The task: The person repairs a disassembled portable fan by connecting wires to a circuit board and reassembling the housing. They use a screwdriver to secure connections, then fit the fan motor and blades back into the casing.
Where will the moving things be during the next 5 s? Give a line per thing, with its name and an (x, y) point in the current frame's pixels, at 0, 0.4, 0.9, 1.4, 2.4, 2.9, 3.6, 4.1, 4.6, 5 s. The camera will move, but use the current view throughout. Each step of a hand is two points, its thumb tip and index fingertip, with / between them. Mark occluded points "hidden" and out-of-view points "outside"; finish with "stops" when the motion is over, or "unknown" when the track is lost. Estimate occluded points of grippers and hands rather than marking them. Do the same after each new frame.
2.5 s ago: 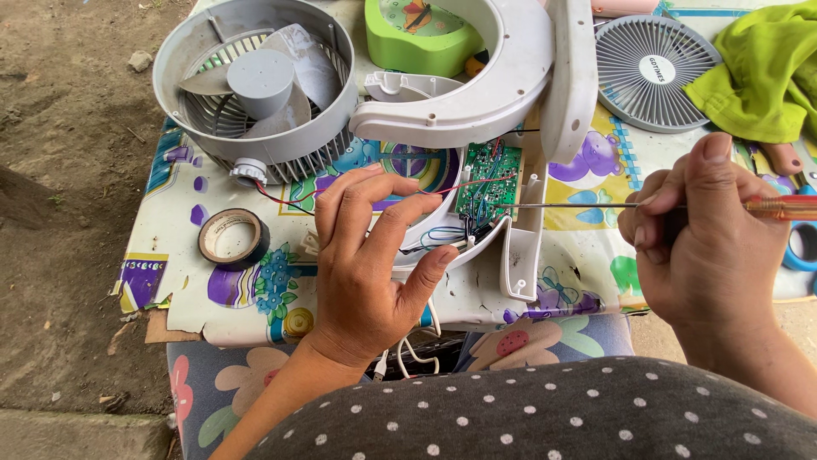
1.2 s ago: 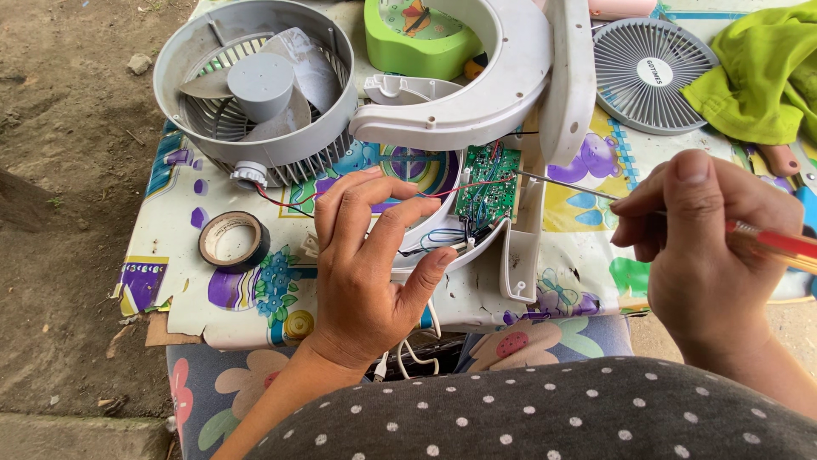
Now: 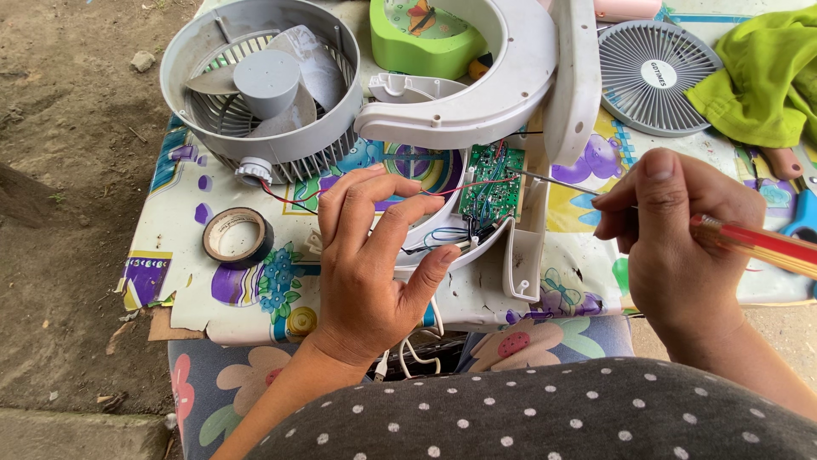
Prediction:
red-handled screwdriver: (689, 220) (672, 215) (668, 217) (662, 214) (662, 217) (661, 211) (655, 199) (652, 197) (641, 197) (686, 196)
right hand: (662, 149)/(608, 207) (639, 146)/(591, 202) (637, 147)/(591, 204) (627, 145)/(583, 198) (630, 149)/(587, 205) (631, 141)/(587, 196) (624, 132)/(583, 188) (619, 128)/(584, 183) (609, 130)/(577, 182) (656, 120)/(611, 190)

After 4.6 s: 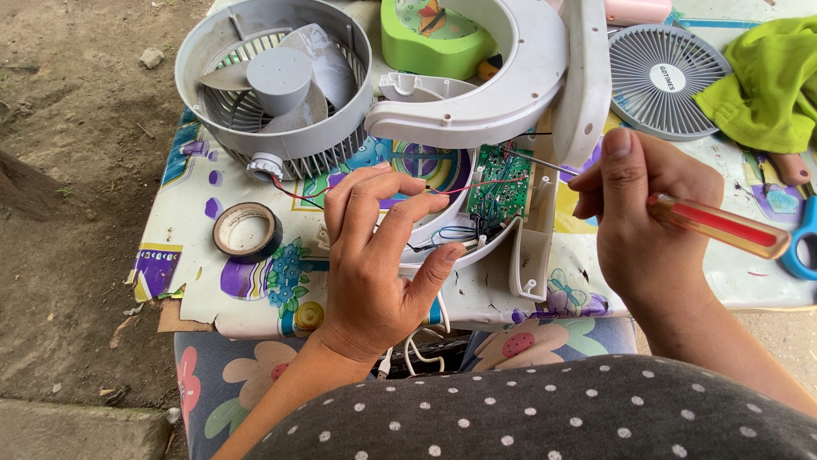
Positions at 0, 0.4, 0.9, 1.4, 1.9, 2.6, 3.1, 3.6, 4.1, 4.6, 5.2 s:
red-handled screwdriver: (648, 199) (693, 199) (686, 201) (698, 195) (698, 200) (695, 207) (669, 212) (673, 214) (694, 207) (671, 200) (674, 200)
right hand: (618, 133)/(584, 183) (665, 123)/(618, 192) (652, 128)/(610, 195) (670, 121)/(622, 186) (666, 125)/(619, 196) (663, 127)/(626, 187) (634, 133)/(609, 184) (638, 133)/(609, 181) (656, 129)/(612, 195) (635, 126)/(592, 190) (633, 129)/(591, 192)

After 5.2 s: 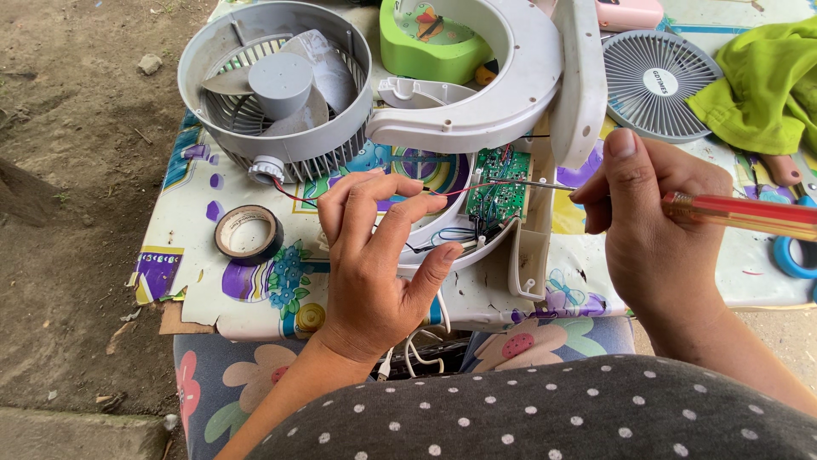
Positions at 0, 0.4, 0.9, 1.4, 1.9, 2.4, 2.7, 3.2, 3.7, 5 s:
red-handled screwdriver: (664, 202) (681, 202) (686, 212) (671, 209) (670, 211) (676, 207) (673, 209) (665, 215) (662, 221) (690, 221)
right hand: (623, 134)/(584, 195) (643, 124)/(597, 198) (658, 141)/(611, 215) (636, 138)/(595, 204) (635, 139)/(594, 206) (641, 136)/(600, 201) (634, 140)/(592, 204) (625, 145)/(584, 212) (619, 152)/(581, 216) (661, 149)/(612, 221)

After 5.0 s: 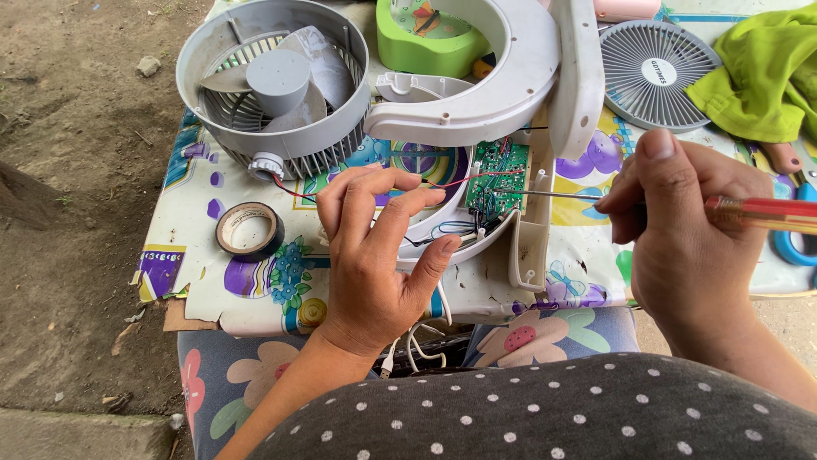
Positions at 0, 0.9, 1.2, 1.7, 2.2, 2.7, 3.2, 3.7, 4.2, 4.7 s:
red-handled screwdriver: (689, 207) (678, 217) (672, 222) (670, 224) (702, 213) (697, 218) (699, 217) (711, 215) (713, 215) (756, 153)
right hand: (658, 134)/(611, 210) (638, 146)/(595, 213) (633, 148)/(590, 215) (629, 149)/(589, 216) (681, 139)/(633, 204) (672, 146)/(625, 217) (671, 146)/(623, 218) (679, 146)/(635, 215) (681, 144)/(645, 213) (773, 123)/(684, 138)

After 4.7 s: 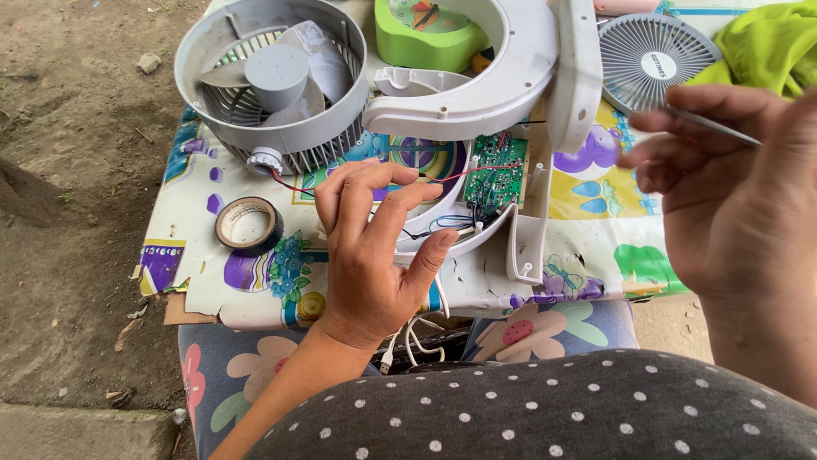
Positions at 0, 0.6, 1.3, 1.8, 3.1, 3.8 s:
red-handled screwdriver: (760, 144) (678, 191) (677, 219) (746, 240) (605, 293) (608, 286)
right hand: (778, 113)/(687, 130) (610, 151)/(582, 164) (639, 172)/(588, 185) (675, 200)/(682, 214) (600, 291)/(604, 283) (604, 278)/(601, 274)

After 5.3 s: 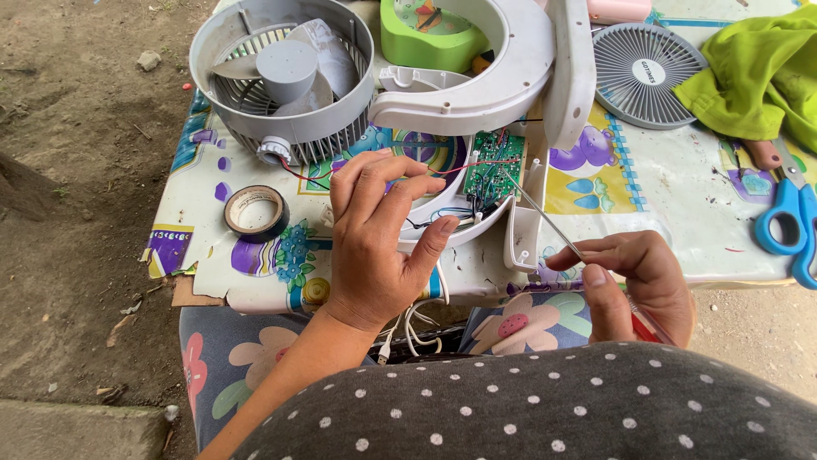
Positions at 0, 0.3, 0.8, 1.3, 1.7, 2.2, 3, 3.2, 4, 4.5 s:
red-handled screwdriver: (600, 277) (593, 278) (597, 276) (606, 277) (611, 271) (616, 259) (630, 260) (633, 259) (632, 252) (630, 251)
left hand: (459, 217)/(437, 187) (458, 216)/(438, 187) (459, 214)/(438, 187) (467, 222)/(447, 183) (471, 224)/(448, 178) (469, 221)/(447, 178) (467, 171)/(465, 161) (465, 163)/(460, 159) (470, 150)/(469, 151) (477, 142)/(475, 143)
right hand: (594, 264)/(592, 264) (592, 269)/(586, 267) (595, 267)/(591, 265) (601, 264)/(596, 266) (606, 256)/(596, 265) (610, 241)/(604, 249) (621, 245)/(613, 265) (621, 242)/(614, 262) (620, 234)/(611, 249) (620, 233)/(612, 250)

